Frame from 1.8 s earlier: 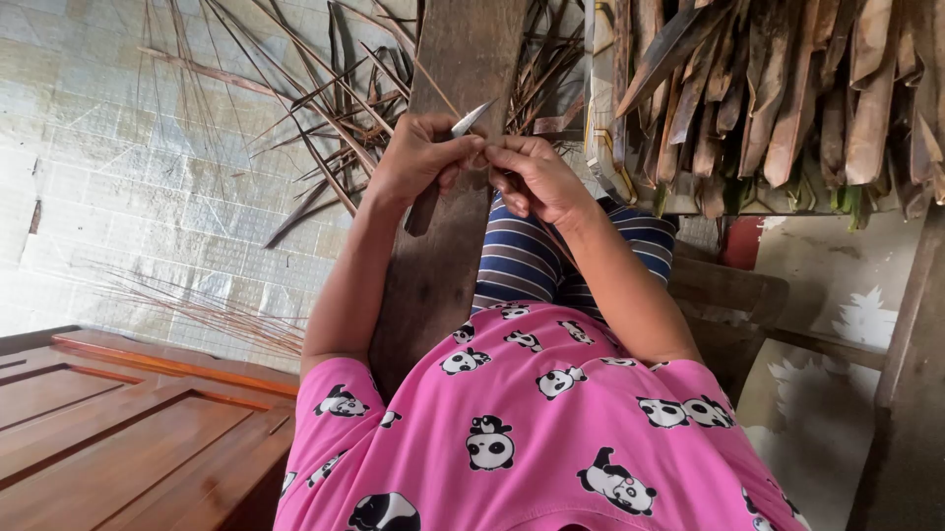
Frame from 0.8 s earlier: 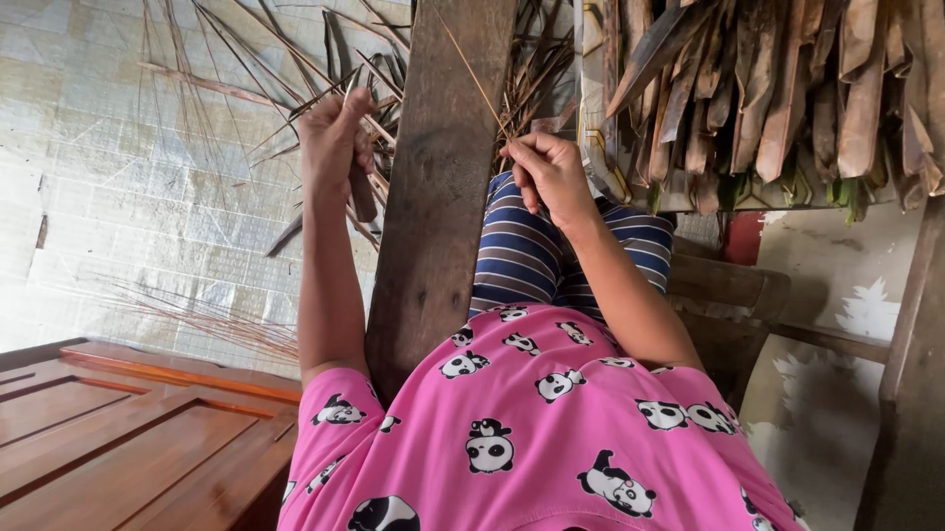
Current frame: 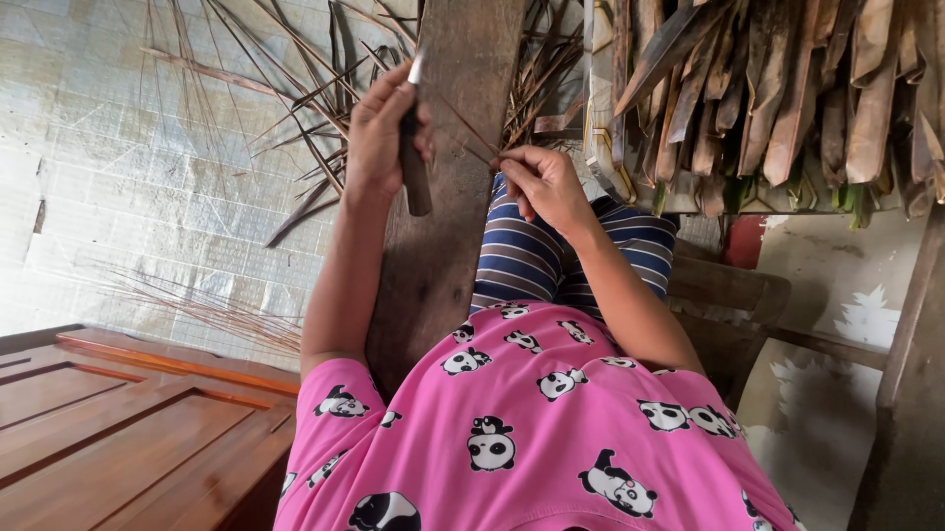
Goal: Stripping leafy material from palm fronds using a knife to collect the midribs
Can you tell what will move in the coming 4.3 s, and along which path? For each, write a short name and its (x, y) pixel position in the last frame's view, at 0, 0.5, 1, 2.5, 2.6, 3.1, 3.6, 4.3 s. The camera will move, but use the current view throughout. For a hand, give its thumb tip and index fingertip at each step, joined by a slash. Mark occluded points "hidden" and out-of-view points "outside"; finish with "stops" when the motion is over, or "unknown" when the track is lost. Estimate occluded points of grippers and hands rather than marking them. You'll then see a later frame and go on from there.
small knife with dark wooden handle: (409, 125) (466, 174) (466, 174) (453, 175) (463, 178) (462, 175) (417, 150) (460, 174)
thin palm midrib: (470, 128) (476, 108) (477, 110) (478, 110) (480, 114) (475, 115) (470, 136) (475, 114)
left hand: (407, 88)/(415, 67) (476, 141)/(481, 124) (480, 146)/(485, 130) (463, 138)/(472, 122) (476, 149)/(485, 132) (477, 148)/(481, 138) (416, 108)/(425, 97) (475, 147)/(480, 136)
right hand: (506, 165)/(495, 164) (503, 143)/(494, 141) (501, 146)/(493, 145) (512, 151)/(503, 152) (506, 149)/(500, 154) (501, 149)/(494, 143) (511, 184)/(508, 170) (499, 144)/(495, 144)

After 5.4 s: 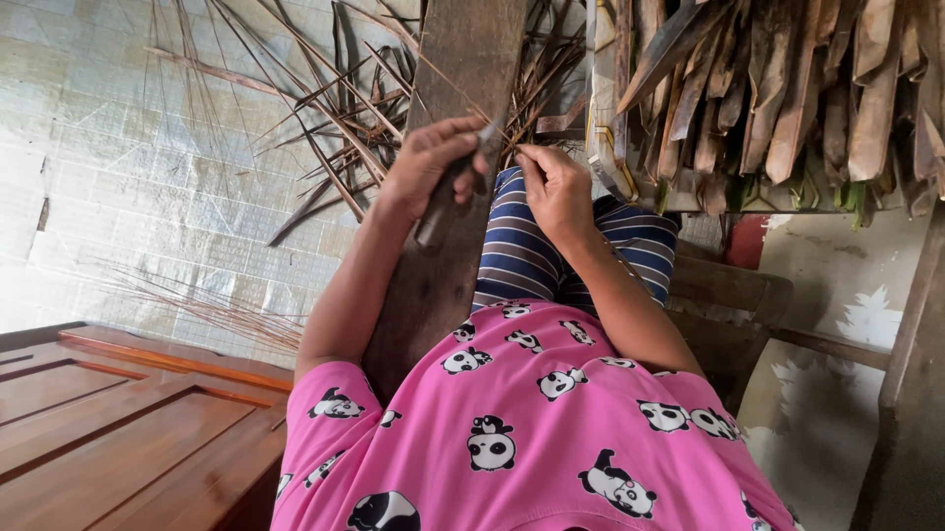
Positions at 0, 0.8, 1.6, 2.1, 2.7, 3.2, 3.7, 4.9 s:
small knife with dark wooden handle: (455, 173) (421, 145) (456, 171) (431, 150) (461, 173) (461, 170) (409, 140) (461, 179)
thin palm midrib: (483, 117) (477, 135) (478, 116) (478, 134) (493, 106) (481, 114) stops
left hand: (469, 138)/(475, 124) (425, 105)/(429, 101) (472, 137)/(478, 127) (436, 113)/(446, 104) (477, 143)/(488, 121) (476, 138)/(483, 128) (399, 93)/(409, 62) (479, 144)/(487, 138)
right hand: (521, 153)/(515, 150) (520, 175)/(512, 172) (511, 157)/(503, 162) (516, 184)/(509, 176) (528, 152)/(516, 155) (515, 155)/(507, 162) (520, 176)/(512, 182) (520, 164)/(511, 172)

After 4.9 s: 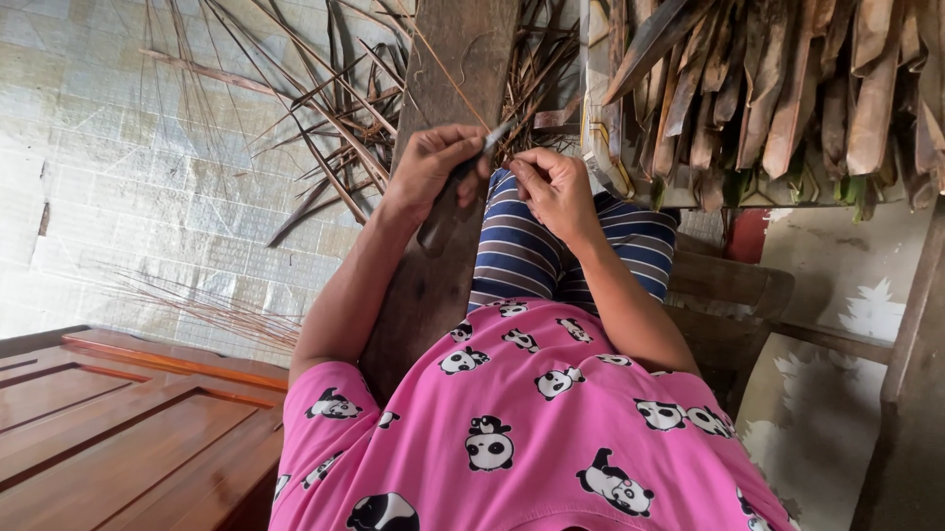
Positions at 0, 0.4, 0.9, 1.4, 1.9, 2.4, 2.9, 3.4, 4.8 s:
small knife with dark wooden handle: (458, 177) (397, 133) (463, 178) (421, 149) (449, 168) (427, 146) (462, 176) (443, 167) (455, 175)
thin palm midrib: (478, 118) (476, 140) (480, 107) (473, 134) (472, 109) (470, 131) (467, 118) (467, 128) (470, 115)
left hand: (476, 141)/(483, 135) (382, 85)/(394, 58) (480, 152)/(491, 134) (424, 109)/(437, 98) (462, 135)/(479, 117) (423, 108)/(436, 88) (478, 150)/(482, 141) (459, 135)/(460, 130) (475, 144)/(479, 138)
right hand: (516, 161)/(508, 169) (524, 189)/(517, 193) (511, 146)/(504, 158) (509, 176)/(499, 183) (507, 160)/(501, 159) (507, 176)/(499, 176) (503, 155)/(495, 163) (506, 166)/(496, 173) (497, 145)/(493, 168)

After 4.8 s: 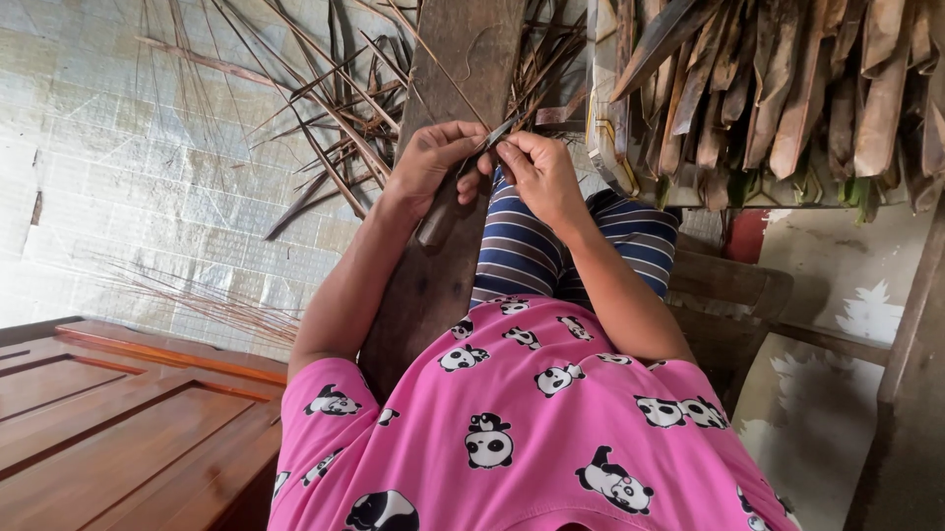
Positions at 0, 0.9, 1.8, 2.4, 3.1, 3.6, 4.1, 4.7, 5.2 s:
small knife with dark wooden handle: (458, 171) (432, 155) (446, 173) (411, 153) (421, 160) (454, 175) (409, 144) (447, 170) (454, 174)
thin palm midrib: (474, 111) (479, 134) (457, 106) (479, 132) (473, 139) (473, 115) (472, 139) (474, 121) (481, 114)
left hand: (478, 140)/(482, 134) (442, 116)/(446, 116) (463, 144)/(469, 135) (421, 110)/(439, 98) (437, 119)/(445, 111) (474, 146)/(480, 132) (409, 102)/(421, 88) (466, 136)/(473, 124) (468, 139)/(476, 125)
right hand: (501, 141)/(496, 165) (516, 173)/(503, 188) (498, 153)/(492, 168) (514, 175)/(501, 182) (512, 176)/(503, 189) (513, 159)/(503, 171) (512, 181)/(499, 185) (509, 159)/(506, 151) (518, 157)/(509, 159)

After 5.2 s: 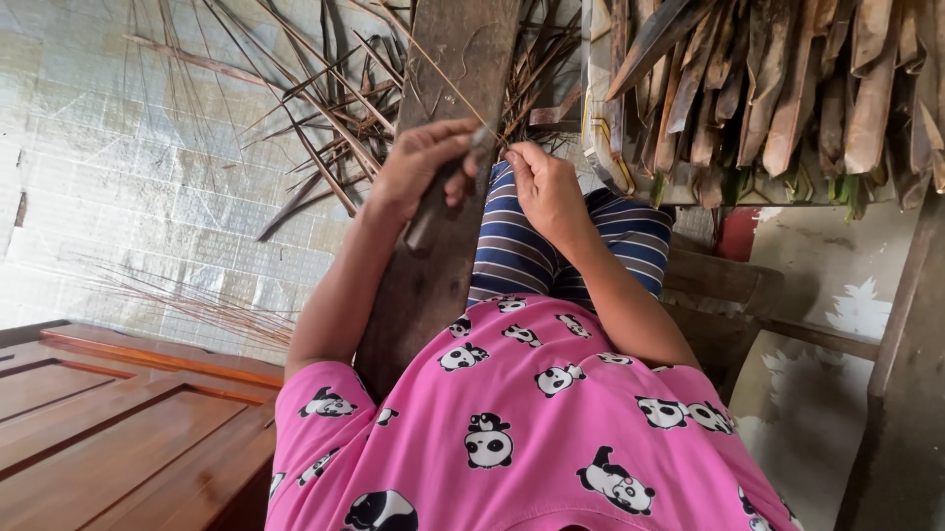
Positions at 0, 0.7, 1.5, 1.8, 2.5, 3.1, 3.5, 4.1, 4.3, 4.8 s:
small knife with dark wooden handle: (447, 173) (403, 139) (437, 169) (400, 137) (435, 168) (443, 172) (416, 152) (450, 180) (446, 175) (400, 141)
thin palm midrib: (474, 112) (469, 135) (470, 126) (471, 140) (473, 126) (472, 125) (469, 136) (472, 117) (468, 117) (481, 150)
left hand: (461, 138)/(469, 123) (393, 95)/(402, 72) (452, 132)/(459, 124) (393, 95)/(403, 82) (454, 132)/(465, 125) (460, 136)/(468, 122) (422, 111)/(428, 107) (469, 149)/(478, 138) (464, 143)/(475, 131) (392, 94)/(401, 86)
right hand: (511, 155)/(502, 157) (513, 181)/(507, 177) (506, 164)/(496, 182) (513, 179)/(504, 196) (513, 170)/(505, 174) (516, 167)/(504, 173) (514, 175)/(504, 179) (512, 159)/(499, 173) (510, 161)/(500, 175) (532, 199)/(526, 210)

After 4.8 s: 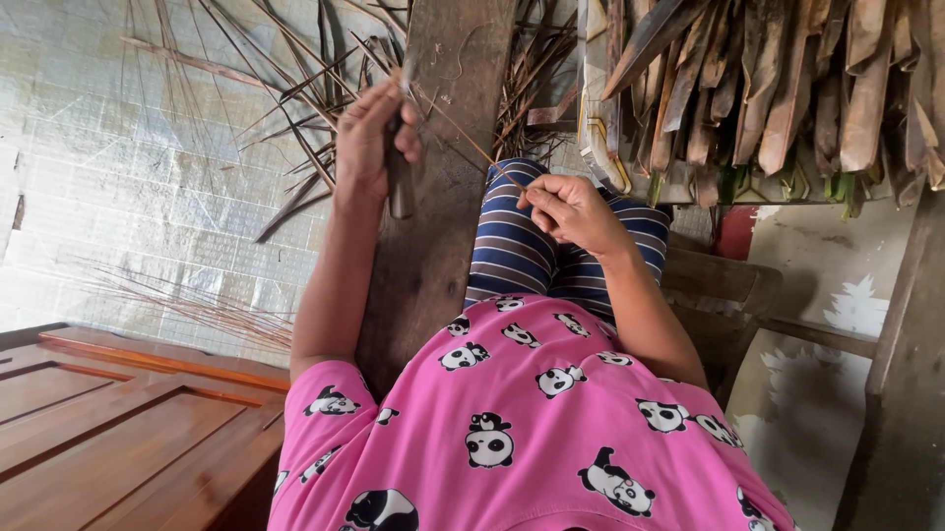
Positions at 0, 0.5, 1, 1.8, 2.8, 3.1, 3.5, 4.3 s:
small knife with dark wooden handle: (396, 139) (448, 172) (430, 160) (452, 179) (415, 143) (431, 145) (472, 175) (460, 187)
thin palm midrib: (477, 148) (475, 126) (476, 130) (473, 121) (473, 136) (482, 129) (480, 110) (473, 117)
left hand: (388, 91)/(397, 83) (465, 139)/(472, 129) (444, 124)/(452, 112) (469, 149)/(479, 138) (412, 104)/(423, 85) (425, 102)/(436, 79) (488, 142)/(493, 132) (478, 155)/(482, 142)
right hand: (528, 197)/(522, 208) (518, 172)/(508, 169) (521, 174)/(514, 164) (516, 162)/(507, 158) (512, 183)/(504, 175) (520, 174)/(515, 168) (509, 140)/(501, 150) (501, 148)/(492, 164)

